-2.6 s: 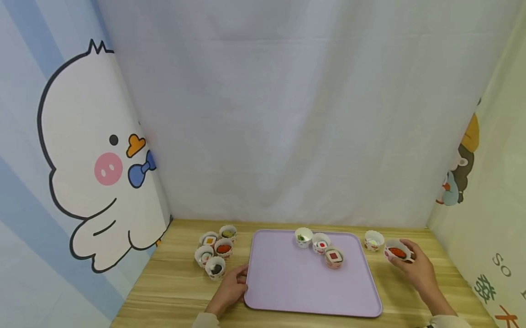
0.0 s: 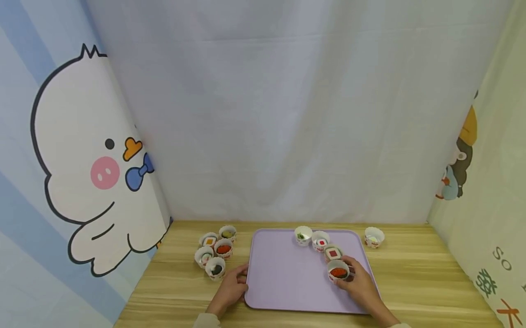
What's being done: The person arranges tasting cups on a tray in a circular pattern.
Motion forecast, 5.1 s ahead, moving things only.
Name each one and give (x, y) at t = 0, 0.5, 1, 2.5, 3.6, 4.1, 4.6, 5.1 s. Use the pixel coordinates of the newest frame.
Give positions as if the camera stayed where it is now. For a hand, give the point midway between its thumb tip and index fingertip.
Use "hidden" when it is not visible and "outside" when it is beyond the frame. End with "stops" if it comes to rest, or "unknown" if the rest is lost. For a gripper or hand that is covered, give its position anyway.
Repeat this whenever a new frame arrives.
right hand: (331, 263) (333, 262) (349, 244) (369, 229) (365, 231) stops

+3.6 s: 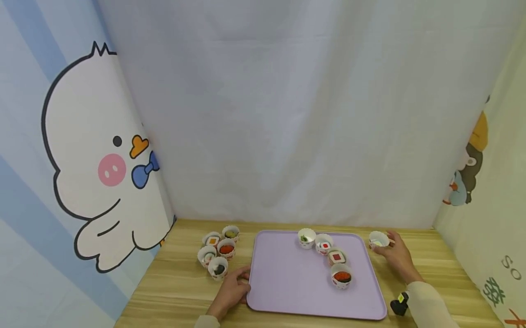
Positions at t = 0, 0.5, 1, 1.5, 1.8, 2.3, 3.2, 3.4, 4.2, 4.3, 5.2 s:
teacup with pale green sushi: (379, 241) (379, 241) (381, 240) (380, 242) (379, 246) (366, 261) (345, 287) (341, 290) (338, 297) (338, 297) (334, 293)
right hand: (369, 235) (368, 236) (370, 236) (370, 235) (367, 239) (356, 252) (336, 277) (330, 279) (328, 288) stops

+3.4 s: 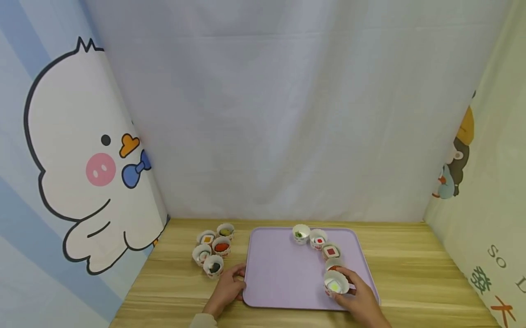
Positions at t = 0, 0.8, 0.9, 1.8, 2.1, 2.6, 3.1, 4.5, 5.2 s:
right hand: (325, 274) (323, 282) (323, 283) (323, 281) (329, 279) (347, 257) (357, 256) (358, 261) (358, 261)

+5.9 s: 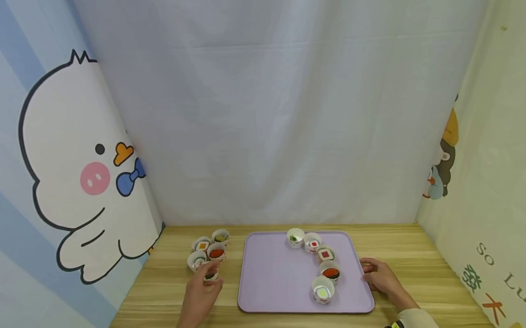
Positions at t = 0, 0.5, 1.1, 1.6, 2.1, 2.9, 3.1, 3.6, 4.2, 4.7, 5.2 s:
teacup with seaweed rice ball: (210, 273) (210, 273) (210, 273) (210, 273) (209, 271) (210, 272) (211, 272) (211, 274) (215, 268) (230, 264) (251, 267)
left hand: (221, 263) (206, 263) (200, 266) (205, 267) (210, 264) (211, 263) (211, 264) (212, 266) (216, 260) (232, 256) (252, 259)

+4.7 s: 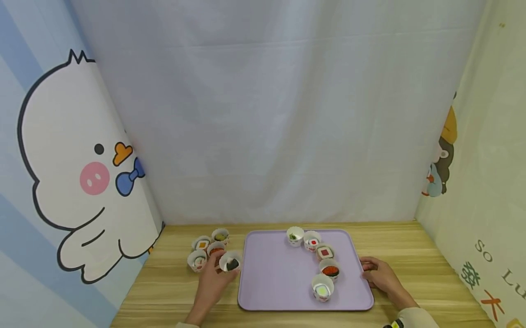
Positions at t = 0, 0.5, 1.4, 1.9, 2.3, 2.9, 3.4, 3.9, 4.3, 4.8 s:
teacup with seaweed rice ball: (230, 263) (251, 266) (285, 280) (296, 288) (299, 288) stops
left hand: (232, 255) (252, 257) (283, 272) (294, 281) (296, 281) (296, 279) (282, 269) (260, 253) (242, 246) (221, 242)

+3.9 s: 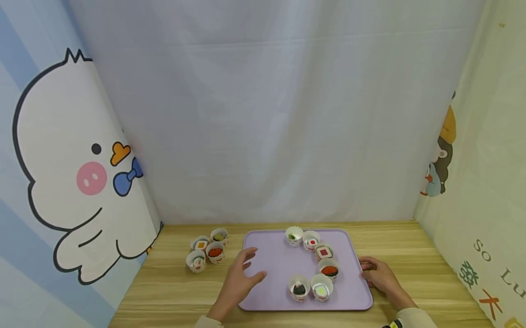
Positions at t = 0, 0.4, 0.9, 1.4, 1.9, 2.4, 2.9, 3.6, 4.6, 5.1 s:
teacup with pink and white sushi: (196, 261) (196, 261) (196, 261) (196, 261) (196, 261) (196, 261) (196, 260) (193, 258) (224, 252) (245, 256)
left hand: (259, 254) (241, 247) (219, 243) (205, 242) (196, 248) (195, 252) (198, 253) (196, 250) (225, 245) (245, 249)

